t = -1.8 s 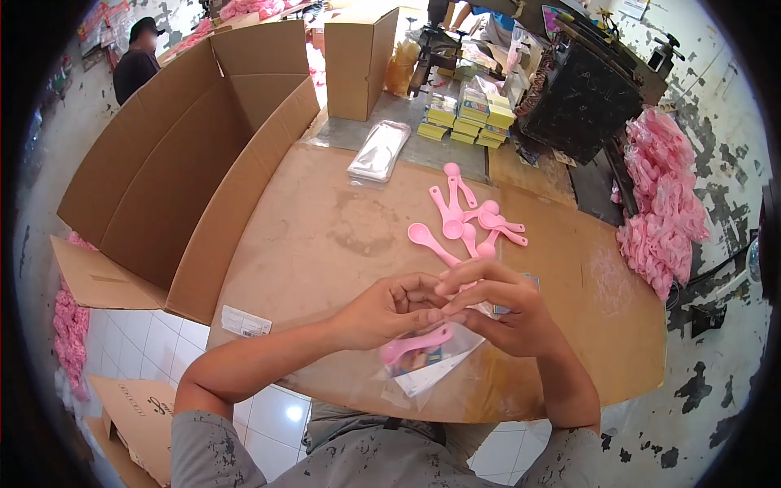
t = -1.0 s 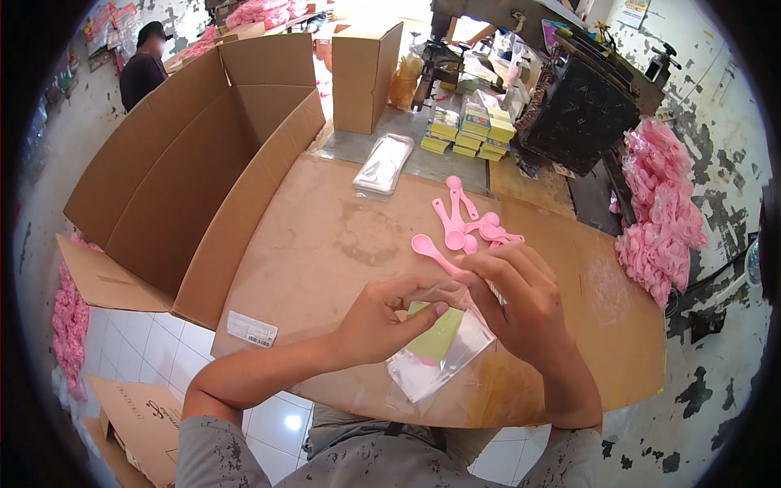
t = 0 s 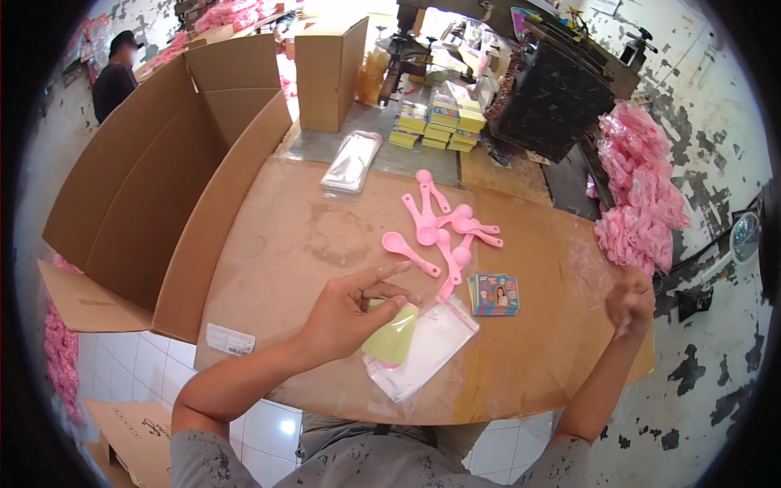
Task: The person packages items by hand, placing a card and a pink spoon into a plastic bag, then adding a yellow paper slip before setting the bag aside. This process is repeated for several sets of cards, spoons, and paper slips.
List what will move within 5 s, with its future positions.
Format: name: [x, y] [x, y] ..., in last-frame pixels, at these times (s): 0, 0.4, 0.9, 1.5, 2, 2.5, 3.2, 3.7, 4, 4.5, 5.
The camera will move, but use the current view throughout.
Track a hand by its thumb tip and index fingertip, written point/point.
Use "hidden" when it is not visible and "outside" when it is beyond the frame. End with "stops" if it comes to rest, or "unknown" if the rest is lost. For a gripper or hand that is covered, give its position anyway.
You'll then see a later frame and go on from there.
clear bag packed with card and pink spoon: [392, 332] [399, 322] [396, 321] [408, 321] [421, 320] [427, 324] [422, 324] [422, 300] [250, 131] hidden hidden
clear plastic bag: hidden hidden hidden hidden hidden hidden hidden hidden hidden [423, 342] [407, 323]
blue picture card with yellow back: hidden hidden hidden hidden hidden hidden hidden hidden [499, 295] [497, 293] [464, 304]
left hand: [402, 301]/[409, 265] [408, 301]/[415, 286] [398, 296]/[408, 275] [401, 289]/[408, 282] [400, 300]/[407, 289] [399, 308]/[415, 296] [405, 308]/[410, 291] [409, 301]/[413, 285] [244, 178]/[250, 154] [415, 333]/[412, 316] [413, 315]/[409, 272]
right hand: [630, 302]/[629, 303] [617, 303]/[616, 285] [612, 286]/[610, 267] [521, 299]/[519, 283] [445, 298]/[439, 290] [454, 303]/[447, 296] [449, 303]/[444, 296] [446, 303]/[440, 280] [505, 275]/[504, 251] [508, 287]/[511, 276] [480, 305]/[480, 293]

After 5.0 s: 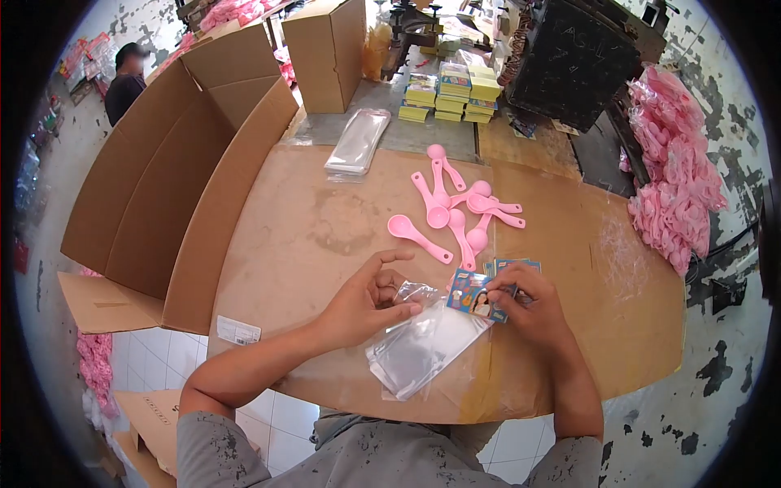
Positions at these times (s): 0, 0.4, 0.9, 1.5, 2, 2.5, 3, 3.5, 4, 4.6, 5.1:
clear plastic bag: [409, 317] [411, 321] [426, 335] [424, 322] [393, 325] [392, 318] [396, 325] [390, 341] [399, 314] [386, 348] [391, 335]
blue picture card with yellow back: [476, 295] [468, 288] [447, 329] [427, 317] [398, 323] [393, 318] [395, 325] [384, 349] [385, 351] [387, 352] [392, 339]
pink plastic spoon: [499, 206] [499, 206] [499, 206] [499, 206] [494, 206] [471, 239] [439, 300] [394, 337] [404, 315] hidden hidden
left hand: [415, 309]/[412, 260] [419, 311]/[417, 259] [428, 332]/[432, 267] [421, 324]/[428, 276] [408, 310]/[419, 282] [407, 304]/[414, 272] [407, 309]/[419, 285] [402, 324]/[428, 311] [393, 331]/[412, 289] [397, 320]/[406, 280] [392, 298]/[404, 269]
right hand: [493, 297]/[493, 284] [486, 291]/[485, 268] [459, 321]/[448, 304] [450, 317]/[451, 297] [507, 208]/[505, 201] [494, 251]/[488, 238] [468, 294]/[452, 280] [439, 323]/[413, 295] [423, 313]/[417, 289] [417, 291]/[409, 275] [641, 271]/[638, 265]

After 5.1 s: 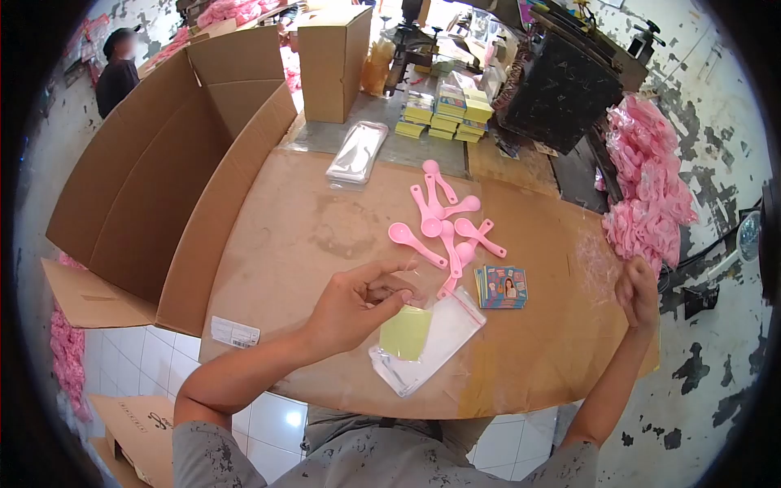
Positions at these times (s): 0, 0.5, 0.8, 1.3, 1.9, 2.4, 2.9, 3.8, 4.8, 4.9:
clear plastic bag: [404, 329] [414, 320] [414, 319] [426, 316] [431, 324] [430, 326] [432, 301] hidden hidden hidden
blue picture card with yellow back: [404, 333] [414, 322] [413, 321] [426, 317] [431, 324] [430, 326] [432, 301] hidden hidden hidden
clear plastic bag: hidden hidden hidden hidden hidden hidden hidden [430, 338] [396, 330] [399, 331]
blue picture card with yellow back: [505, 285] [505, 285] [505, 285] [505, 285] [505, 285] [505, 285] [505, 285] [506, 284] [475, 284] [473, 279]
left hand: [405, 295]/[416, 269] [409, 292]/[419, 282] [406, 290]/[414, 281] [410, 292]/[420, 284] [412, 304]/[426, 292] [416, 304]/[428, 290] [415, 285]/[426, 273] [428, 313]/[428, 300] [418, 303]/[423, 270] [419, 309]/[425, 272]
right hand: [616, 274]/[614, 269] [608, 272]/[604, 258] [572, 257]/[560, 246] [448, 302]/[442, 286] [461, 304]/[451, 296] [455, 300]/[448, 290] [453, 311]/[446, 292] [521, 282]/[524, 270] [484, 283]/[484, 265] [484, 281]/[484, 263]

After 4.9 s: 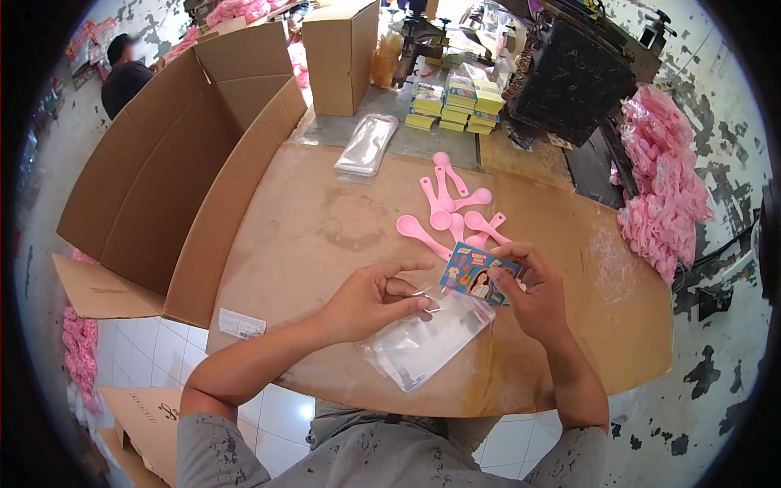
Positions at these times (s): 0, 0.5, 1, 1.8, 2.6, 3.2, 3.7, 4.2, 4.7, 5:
clear plastic bag: [403, 326] [404, 323] [413, 321] [397, 314] [399, 330] [397, 332] [393, 342] [386, 354] [409, 321] [403, 335]
blue picture card with yellow back: [478, 273] [467, 274] [437, 300] [405, 305] [399, 329] [392, 336] [390, 346] [374, 363] [405, 336] [399, 345]
pink plastic spoon: [488, 228] [488, 228] [488, 228] [482, 231] [443, 294] [425, 301] [392, 339] [382, 356] hidden hidden
left hand: [424, 303]/[431, 266] [421, 305]/[428, 257] [422, 309]/[433, 262] [416, 284]/[422, 249] [420, 298]/[432, 287] [418, 292]/[425, 289] [418, 301]/[424, 295] [411, 300]/[428, 294] [410, 304]/[427, 267] [409, 297]/[422, 264]
right hand: [492, 276]/[492, 257] [486, 268]/[480, 253] [452, 282]/[451, 265] [494, 244]/[495, 236] [460, 276]/[446, 262] [443, 271]/[414, 253] [402, 306]/[373, 270] [418, 345]/[407, 340] [436, 281]/[431, 265] [429, 276]/[423, 259]

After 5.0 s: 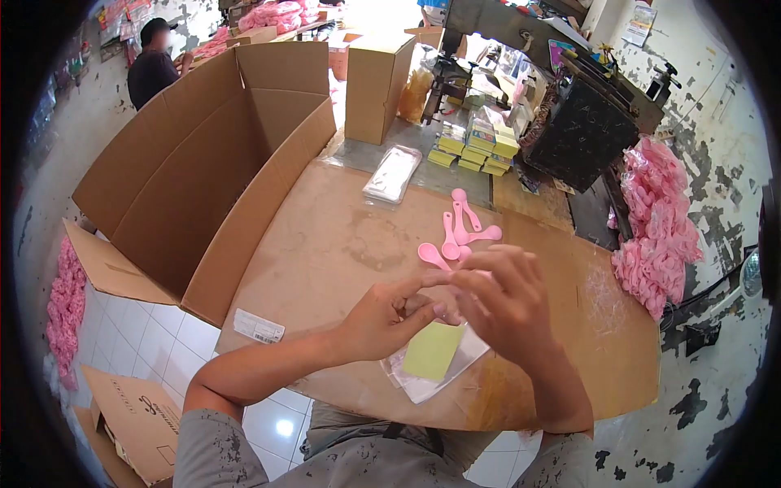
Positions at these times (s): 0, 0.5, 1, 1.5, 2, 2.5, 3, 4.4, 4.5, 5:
clear plastic bag: [433, 342] [429, 339] [433, 322] [436, 322] [442, 320] [448, 321] [446, 320] hidden hidden hidden
blue picture card with yellow back: [432, 349] [428, 344] [433, 328] [434, 325] [442, 322] [448, 324] [446, 321] hidden hidden hidden
left hand: [439, 311]/[451, 283] [440, 316]/[454, 285] [436, 291]/[448, 267] [432, 292]/[442, 279] [431, 293]/[439, 285] [432, 303]/[446, 292] [431, 300]/[442, 290] [438, 322]/[435, 293] [447, 339]/[445, 306] [441, 323]/[443, 315]
right hand: [461, 292]/[462, 276] [502, 277]/[510, 276] [629, 310]/[630, 291] [449, 314]/[445, 287] [460, 302]/[457, 288] [470, 301]/[463, 294] [464, 309]/[460, 286] [616, 301]/[609, 299] [632, 299]/[636, 296] [531, 309]/[533, 289]

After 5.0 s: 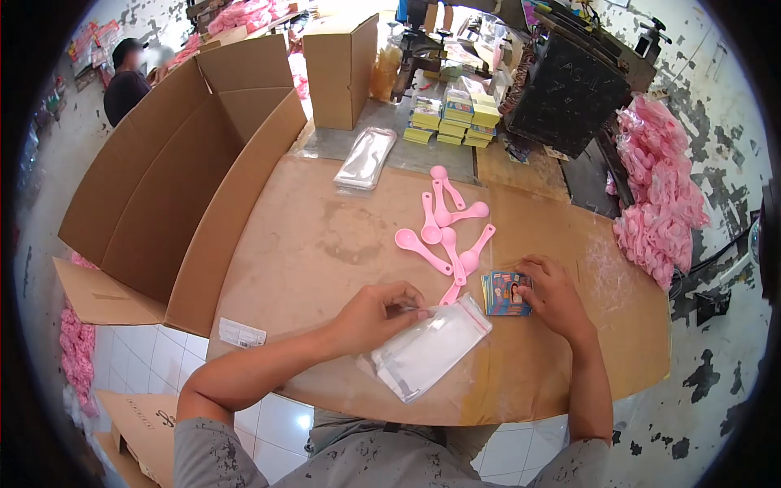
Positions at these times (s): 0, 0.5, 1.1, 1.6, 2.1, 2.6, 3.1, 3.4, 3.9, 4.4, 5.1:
clear plastic bag: [415, 339] [408, 336] [395, 311] [406, 330] [406, 333] [388, 319] [391, 332] [386, 337] [382, 340] [404, 303] [382, 327]
blue picture card with yellow back: [510, 293] [479, 283] [452, 323] [453, 304] [405, 335] [390, 314] [390, 330] [377, 343] [375, 347] [373, 343] [371, 336]
pink plastic spoon: [476, 250] [476, 250] [476, 250] [476, 250] [476, 250] [475, 246] [433, 297] [421, 303] [383, 335] [418, 303] hidden
left hand: [421, 316]/[423, 308] [423, 311]/[429, 301] [408, 289]/[414, 276] [418, 312]/[424, 270] [415, 312]/[424, 277] [409, 290]/[416, 269] [413, 302]/[422, 291] [410, 297]/[420, 290] [409, 308]/[420, 291] [403, 318]/[421, 280] [397, 304]/[403, 265]
right hand: [524, 291]/[525, 269] [500, 285]/[498, 271] [469, 319]/[460, 305] [478, 300]/[468, 282] [449, 308]/[439, 296] [504, 251]/[495, 243] [466, 286]/[446, 271] [452, 286]/[418, 256] [441, 300]/[408, 256] [437, 290]/[435, 281] [414, 280]/[410, 262]

